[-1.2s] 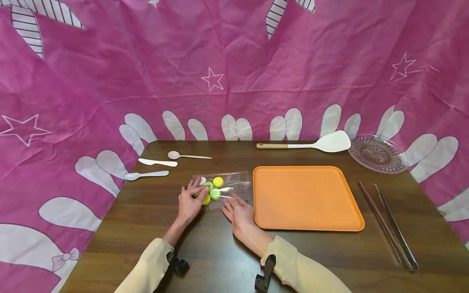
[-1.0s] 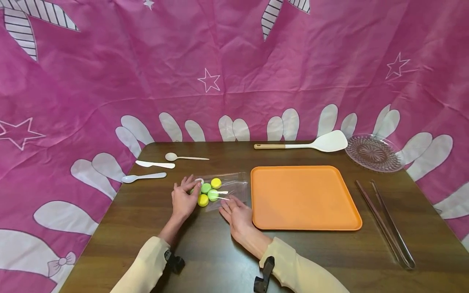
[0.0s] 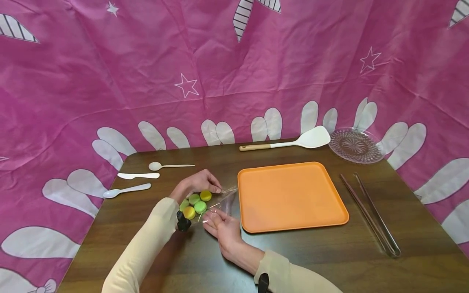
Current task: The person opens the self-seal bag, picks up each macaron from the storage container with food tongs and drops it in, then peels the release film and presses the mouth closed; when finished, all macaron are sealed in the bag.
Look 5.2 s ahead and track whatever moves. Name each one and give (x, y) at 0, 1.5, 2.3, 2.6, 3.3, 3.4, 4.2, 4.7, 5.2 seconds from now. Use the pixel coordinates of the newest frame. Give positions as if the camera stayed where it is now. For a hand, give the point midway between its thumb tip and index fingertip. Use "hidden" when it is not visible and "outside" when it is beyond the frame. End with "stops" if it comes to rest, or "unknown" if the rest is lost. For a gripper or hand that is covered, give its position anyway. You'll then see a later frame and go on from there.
clear self-seal bag of macarons: (207, 203) (254, 223) (262, 237) (269, 240) (270, 243) (270, 243) (270, 242) (269, 241) (254, 246)
thin clear release film strip: hidden hidden (260, 201) (267, 215) (269, 215) (270, 215) (269, 216) (268, 216) (292, 214)
left hand: (218, 192) (223, 213) (233, 228) (238, 237) (239, 232) (239, 233) (238, 230) stops
right hand: (209, 213) (284, 204) (288, 218) (295, 231) (300, 228) (301, 228) (302, 228) (293, 220) (235, 224)

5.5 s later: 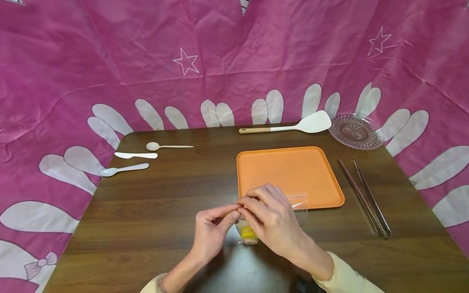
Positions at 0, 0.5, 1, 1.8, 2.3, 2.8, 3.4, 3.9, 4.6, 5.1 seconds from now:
clear self-seal bag of macarons: (254, 227) (254, 228) (257, 228) (257, 228) (257, 228) (256, 229) (258, 229) (258, 229) (263, 225) (264, 222)
thin clear release film strip: (293, 196) (297, 199) (298, 200) hidden hidden hidden hidden hidden (266, 202) (282, 189)
right hand: (235, 207) (240, 209) (243, 207) (242, 209) (247, 204) (242, 208) (242, 210) (246, 209) (266, 189) (296, 172)

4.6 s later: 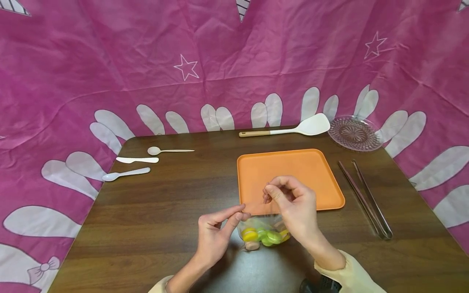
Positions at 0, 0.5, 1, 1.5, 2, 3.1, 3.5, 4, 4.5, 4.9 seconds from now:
clear self-seal bag of macarons: (263, 226) (264, 223) (262, 221) (261, 220) (261, 220) (259, 219) (260, 219) (258, 221) (261, 218) (258, 214)
thin clear release film strip: (265, 202) (281, 189) (314, 180) (353, 180) (363, 199) (363, 189) stops
left hand: (241, 212) (238, 210) (235, 208) (234, 208) (234, 207) (233, 209) (233, 208) (227, 204) (231, 204) (226, 206)
right hand: (265, 190) (295, 172) (343, 158) (379, 154) (376, 170) (382, 175) (298, 201) (284, 202) stops

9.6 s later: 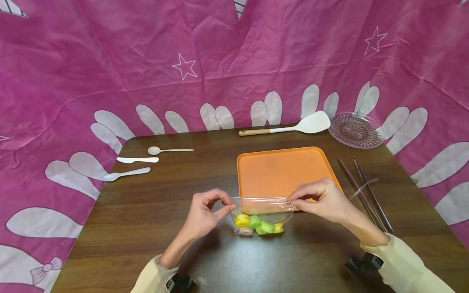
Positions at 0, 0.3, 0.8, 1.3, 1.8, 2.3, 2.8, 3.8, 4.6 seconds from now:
clear self-seal bag of macarons: (260, 216) (259, 216) (259, 216) (260, 216) (261, 220) (257, 219) (257, 220) (257, 226) (245, 215)
left hand: (231, 209) (232, 206) (235, 206) (239, 208) (247, 210) (239, 213) (238, 212) (236, 221) (216, 203)
right hand: (290, 204) (290, 200) (288, 199) (287, 201) (257, 212) (271, 210) (281, 210) (281, 218) (270, 202)

